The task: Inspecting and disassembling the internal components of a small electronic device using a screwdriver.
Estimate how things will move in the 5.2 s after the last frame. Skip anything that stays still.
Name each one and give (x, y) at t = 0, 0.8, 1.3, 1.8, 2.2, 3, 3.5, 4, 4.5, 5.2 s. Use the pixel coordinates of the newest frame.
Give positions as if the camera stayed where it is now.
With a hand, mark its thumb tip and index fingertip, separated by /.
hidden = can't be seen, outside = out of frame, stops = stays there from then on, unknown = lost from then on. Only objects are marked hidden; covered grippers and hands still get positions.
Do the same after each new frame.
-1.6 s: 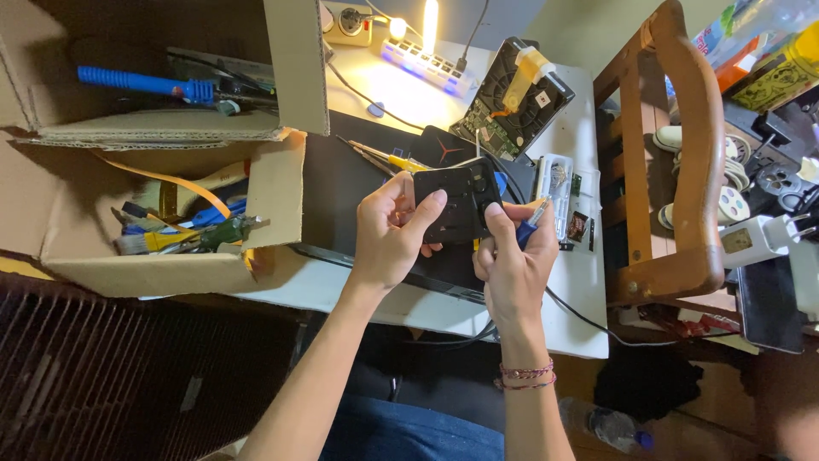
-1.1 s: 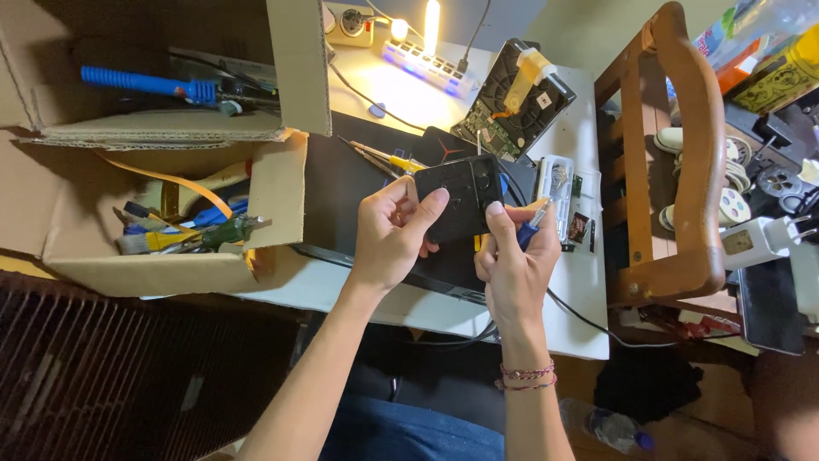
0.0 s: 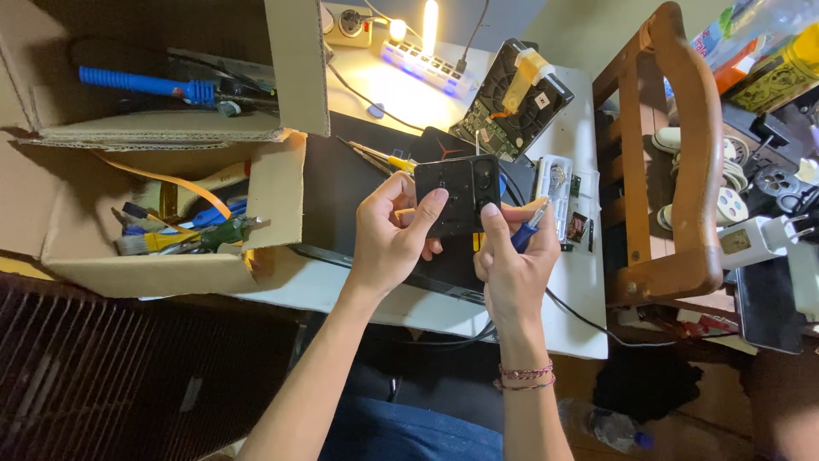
black plastic device with swivelling plate: (457, 196) (448, 199) (449, 210) (451, 225) (447, 213) (403, 173) (383, 170) (378, 173) (403, 179) (419, 198)
blue-handled stubby screwdriver: (527, 229) (524, 226) (526, 225) (520, 222) (522, 213) (469, 245) (458, 236) (456, 236) (463, 245) (484, 255)
silver screwdriver bit: (545, 202) (540, 202) (542, 200) (528, 198) (529, 199) (456, 207) (426, 197) (427, 211) (436, 218) hidden
left hand: (444, 195)/(427, 213) (431, 180)/(424, 187) (422, 170)/(411, 171) (411, 167)/(418, 180) (453, 200)/(444, 176) (398, 165)/(369, 157) (375, 166)/(343, 162) (371, 168)/(338, 166) (397, 170)/(375, 163) (421, 182)/(407, 177)
right hand: (492, 207)/(499, 209) (487, 211)/(494, 210) (488, 207)/(495, 208) (504, 202)/(483, 202) (510, 201)/(484, 194) (452, 226)/(459, 211) (436, 218)/(443, 209) (435, 222)/(444, 213) (449, 221)/(456, 203) (460, 227)/(473, 201)

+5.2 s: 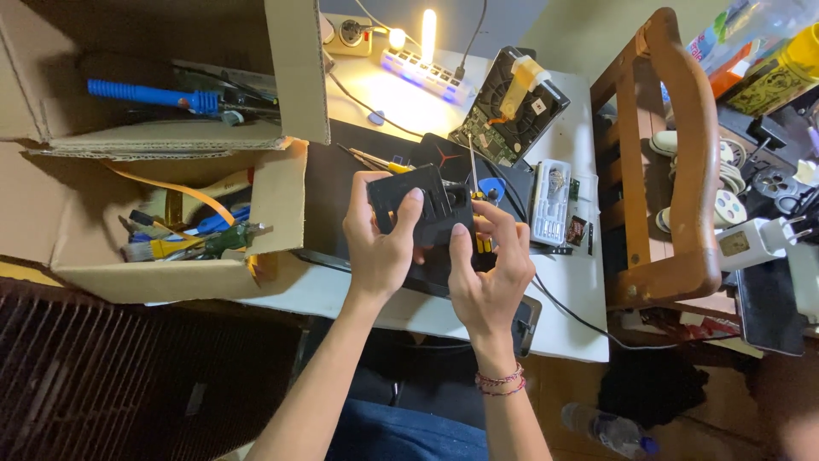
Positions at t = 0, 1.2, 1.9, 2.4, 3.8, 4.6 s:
black plastic device with swivelling plate: (418, 205) (431, 250) (408, 231) (412, 226) (427, 211) (496, 242)
blue-handled stubby screwdriver: (482, 260) hidden hidden hidden (586, 261) (591, 272)
left hand: (419, 189)/(406, 184) (432, 218)/(427, 207) (397, 193)/(396, 182) (403, 197)/(401, 188) (432, 199)/(419, 199) (497, 231)/(481, 222)
right hand: (459, 232)/(471, 207) (443, 245)/(454, 211) (461, 229)/(463, 199) (496, 221)/(487, 209) (562, 234)/(559, 219) (601, 259)/(582, 233)

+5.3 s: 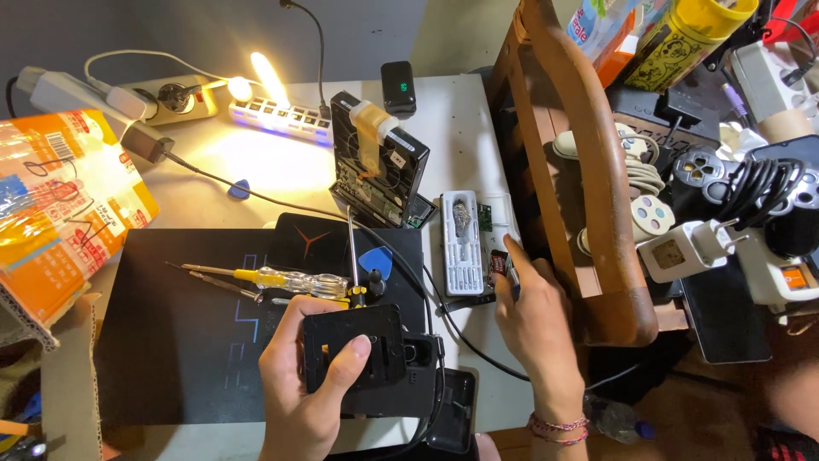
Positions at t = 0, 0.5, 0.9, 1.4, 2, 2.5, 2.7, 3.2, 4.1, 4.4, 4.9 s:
blue-handled stubby screwdriver: (514, 288) (529, 277) (534, 297) (516, 278) (517, 267) (514, 265) (539, 281) (548, 325) (536, 300) (527, 296) (523, 287)
small black and red circuit module: (498, 262) (506, 247) (501, 225) stops
silver screwdriver bit: (522, 282) (523, 261) (532, 278) (523, 266) (513, 251) (509, 247) (537, 269) (561, 309) (536, 284) (524, 280) hidden
right hand: (499, 278)/(507, 237) (513, 260)/(521, 232) (517, 283)/(521, 255) (492, 268)/(492, 252) (495, 264)/(499, 282) (492, 271)/(498, 278) (511, 273)/(510, 286) (495, 312)/(502, 300) (512, 290)/(521, 270) (509, 287)/(505, 275) (499, 279)/(499, 260)

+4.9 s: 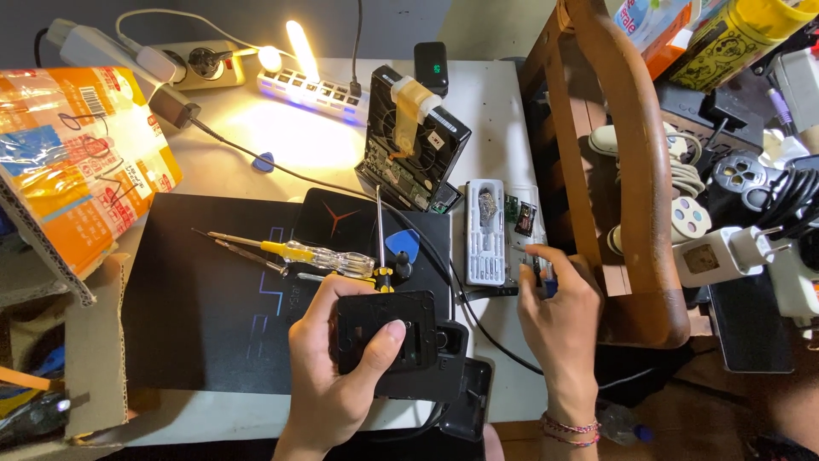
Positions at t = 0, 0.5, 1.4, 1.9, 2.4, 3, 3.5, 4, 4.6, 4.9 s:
blue-handled stubby screwdriver: (548, 280) (539, 270) (540, 264) (547, 263) (552, 267) (534, 290) (524, 282) (537, 273) (530, 250) (520, 245)
right hand: (523, 271)/(524, 252) (529, 262)/(518, 233) (517, 258)/(528, 235) (518, 259)/(525, 252) (520, 253)/(521, 261) (493, 292)/(491, 263) (485, 287)/(479, 266) (508, 277)/(505, 253) (505, 241)/(497, 209) (503, 243)/(496, 220)

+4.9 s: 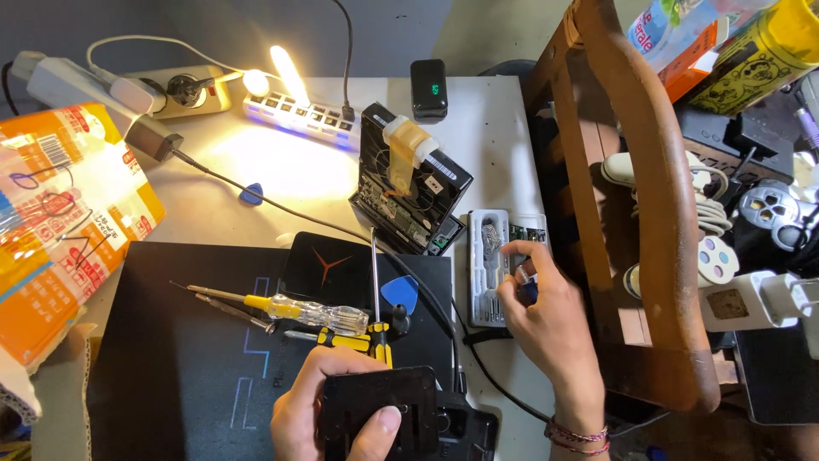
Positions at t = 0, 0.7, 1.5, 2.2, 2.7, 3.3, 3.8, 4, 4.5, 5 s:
black plastic device with swivelling plate: (390, 420) (386, 428) (328, 417) (266, 407) (254, 419) (250, 419) (249, 407) (249, 406) (267, 404) (266, 407)
blue-handled stubby screwdriver: (527, 287) (544, 328) (432, 411) (358, 407) (341, 428) (328, 427) (309, 449) (309, 437) stops
silver screwdriver bit: hidden hidden (449, 356) (394, 371) (378, 385) (355, 382) (339, 386) (333, 388) (319, 392) (315, 394)
left hand: (397, 403)/(381, 375) (390, 415)/(372, 388) (291, 423)/(284, 399) (212, 400)/(230, 377) (214, 404)/(227, 388) (225, 396)/(231, 385) (233, 400)/(228, 398) (234, 401)/(230, 403) (258, 399)/(248, 392) (257, 397)/(250, 400)
right hand: (509, 284)/(501, 257) (497, 308)/(504, 297) (367, 396)/(376, 356) (302, 387)/(320, 352) (283, 412)/(300, 362) (262, 420)/(276, 376) (279, 416)/(277, 430) (297, 421)/(303, 424) (314, 423)/(322, 431) (313, 416)/(318, 425)

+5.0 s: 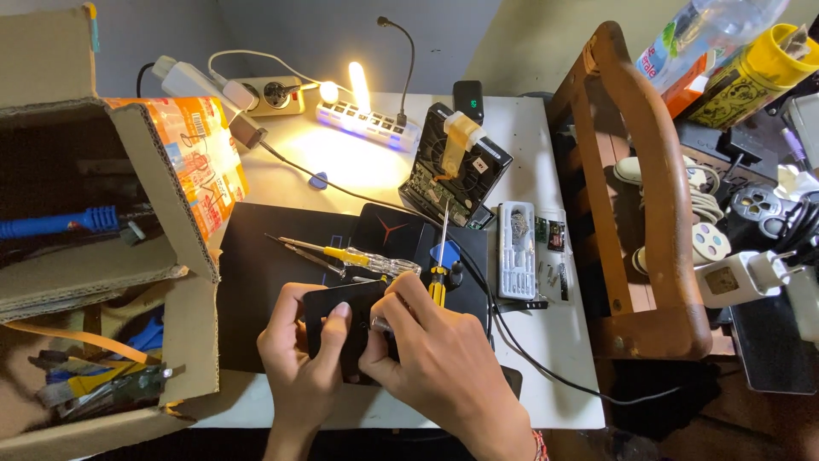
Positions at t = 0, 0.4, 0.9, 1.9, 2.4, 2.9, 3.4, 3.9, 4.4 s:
black plastic device with swivelling plate: (346, 319) (346, 323) (350, 321) (362, 326) (363, 323) (364, 322) (365, 321) (365, 322) (358, 331)
blue-handled stubby screwdriver: (386, 334) (387, 334) (399, 325) (525, 303) (543, 301) (536, 287) (586, 297) (560, 322) (510, 351)
silver screwdriver bit: (377, 321) (375, 323) (388, 314) (472, 325) (472, 325) (472, 325) (472, 325) (472, 325) hidden
silver screwdriver bit: hidden hidden hidden hidden hidden hidden (541, 276) (508, 302) (460, 331)
left hand: (341, 308)/(333, 313) (347, 308)/(336, 316) (358, 306)/(347, 317) (342, 304)/(336, 318) (342, 303)/(337, 312) (344, 303)/(337, 312) (344, 300)/(339, 311) (345, 303)/(337, 319) (341, 309)/(334, 326)
right hand: (386, 321)/(392, 323) (386, 319)/(392, 321) (393, 316)/(398, 314) (488, 287)/(489, 292) (515, 297)/(518, 283) (514, 300)/(518, 279) (551, 276)/(541, 274) (512, 306)/(525, 274) (459, 334)/(462, 316)

